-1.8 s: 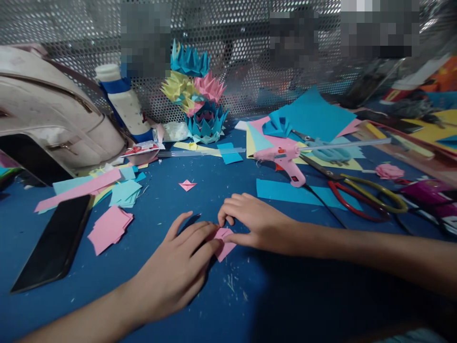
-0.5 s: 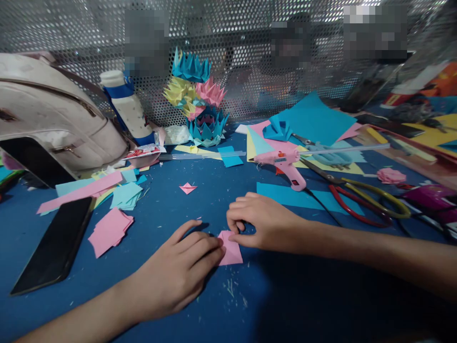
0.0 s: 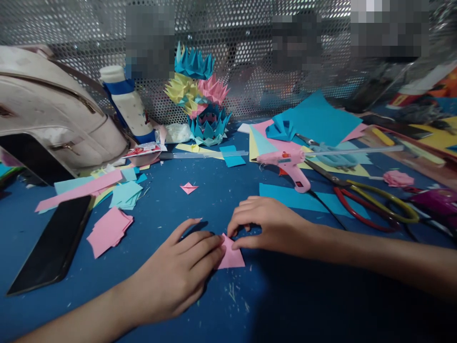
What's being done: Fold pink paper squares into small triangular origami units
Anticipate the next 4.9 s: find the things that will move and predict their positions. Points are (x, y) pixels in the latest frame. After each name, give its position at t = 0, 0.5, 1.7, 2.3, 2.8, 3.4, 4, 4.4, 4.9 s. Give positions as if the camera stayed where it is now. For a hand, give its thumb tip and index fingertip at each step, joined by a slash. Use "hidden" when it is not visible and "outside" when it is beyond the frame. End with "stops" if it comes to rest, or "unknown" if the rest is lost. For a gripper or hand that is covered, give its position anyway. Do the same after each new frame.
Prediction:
right hand: (231, 245)/(231, 240) (230, 237)/(237, 239) (235, 239)/(229, 242) (241, 247)/(232, 245) (239, 245)/(234, 249) (233, 246)/(226, 238) (236, 231)/(240, 237) (231, 244)/(241, 241) (229, 243)/(232, 238)

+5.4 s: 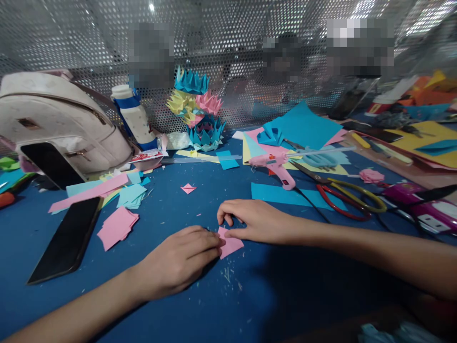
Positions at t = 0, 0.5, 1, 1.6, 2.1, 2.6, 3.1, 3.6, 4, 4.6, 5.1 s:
small folded pink paper square: (229, 242) (230, 244) (222, 239) (224, 245) (220, 230) (222, 233) stops
left hand: (209, 258)/(226, 253) (211, 261)/(228, 254) (195, 245)/(217, 240) (209, 255)/(222, 252) (222, 280)/(234, 251) (225, 283)/(237, 249) (222, 280)/(230, 245) (222, 277)/(230, 244) (222, 278)/(230, 243) stops
right hand: (227, 232)/(222, 225) (227, 235)/(228, 231) (226, 228)/(227, 227) (235, 236)/(236, 239) (231, 226)/(234, 229) (234, 227)/(233, 228) (225, 223)/(225, 224) (226, 228)/(224, 232) (229, 227)/(222, 231) stops

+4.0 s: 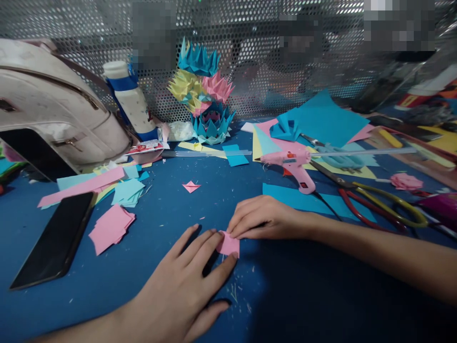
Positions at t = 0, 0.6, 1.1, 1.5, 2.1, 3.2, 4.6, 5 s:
left hand: (229, 299)/(238, 257) (229, 302)/(238, 258) (230, 303)/(239, 256) (227, 299)/(237, 248) (232, 302)/(239, 249) (241, 265)/(250, 253) (220, 292)/(239, 268) (221, 288)/(238, 268)
right hand: (239, 239)/(229, 242) (239, 242)/(229, 244) (241, 243)/(231, 246) (241, 246)/(231, 248) (239, 243)/(227, 236) (235, 210)/(233, 222) (231, 240)/(224, 228) (227, 241)/(227, 234)

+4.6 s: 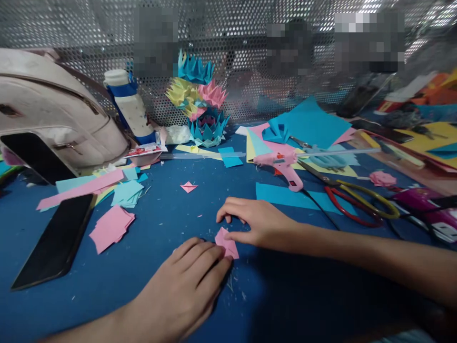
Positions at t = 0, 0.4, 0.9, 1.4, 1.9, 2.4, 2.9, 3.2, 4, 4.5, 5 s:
right hand: (227, 235)/(221, 224) (223, 236)/(223, 229) (223, 236)/(224, 232) (231, 244)/(222, 242) (233, 239)/(228, 246) (235, 239)/(226, 245) (237, 245)/(231, 249) (236, 246)/(229, 247) (241, 242)/(242, 241) (241, 250)/(248, 246) (247, 260)/(248, 255)

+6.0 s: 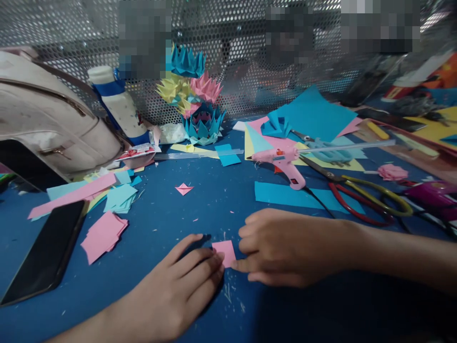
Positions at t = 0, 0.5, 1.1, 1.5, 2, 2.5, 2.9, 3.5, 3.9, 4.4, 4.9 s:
small folded pink paper square: (224, 254) (224, 251) (227, 251) (227, 253) (228, 260) stops
left hand: (211, 285)/(227, 272) (208, 283)/(226, 270) (202, 277)/(228, 252) (199, 273)/(227, 256) (209, 296)/(230, 282) (216, 302)/(232, 283) (215, 298)/(231, 276) (213, 286)/(225, 264) (216, 286)/(226, 262) (214, 293)/(227, 263) (213, 294)/(224, 265)
right hand: (252, 279)/(247, 271) (231, 249)/(222, 244) (230, 244)/(235, 249) (233, 253)/(237, 249) (234, 254)/(237, 249) (223, 244)/(221, 234) (224, 240)/(227, 240) (228, 237)/(229, 243) (229, 244)/(233, 245) (230, 251)/(234, 247) (221, 241)/(228, 238)

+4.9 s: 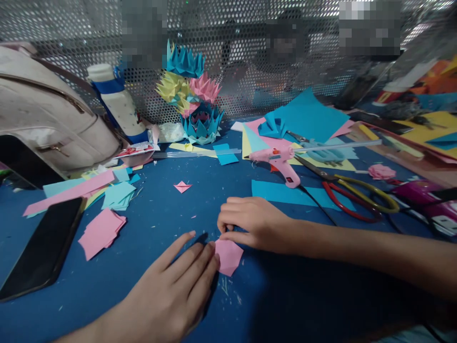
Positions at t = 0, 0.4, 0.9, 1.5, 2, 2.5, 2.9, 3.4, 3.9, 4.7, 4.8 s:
small folded pink paper square: (228, 256) (226, 258) (225, 255) (228, 252) (228, 244) stops
left hand: (210, 287)/(221, 260) (208, 279)/(219, 259) (208, 280)/(219, 258) (211, 287)/(226, 256) (211, 281)/(227, 252) (201, 279)/(226, 244) (202, 278)/(226, 245) stops
right hand: (218, 237)/(226, 234) (221, 242)/(225, 241) (223, 243)/(234, 246) (234, 245)/(245, 245) (228, 227)/(220, 225) (226, 228)/(232, 230) (228, 225)/(232, 230) (235, 227)/(241, 233) (230, 227)/(228, 226) (225, 233)/(234, 235) (228, 238)/(238, 238)

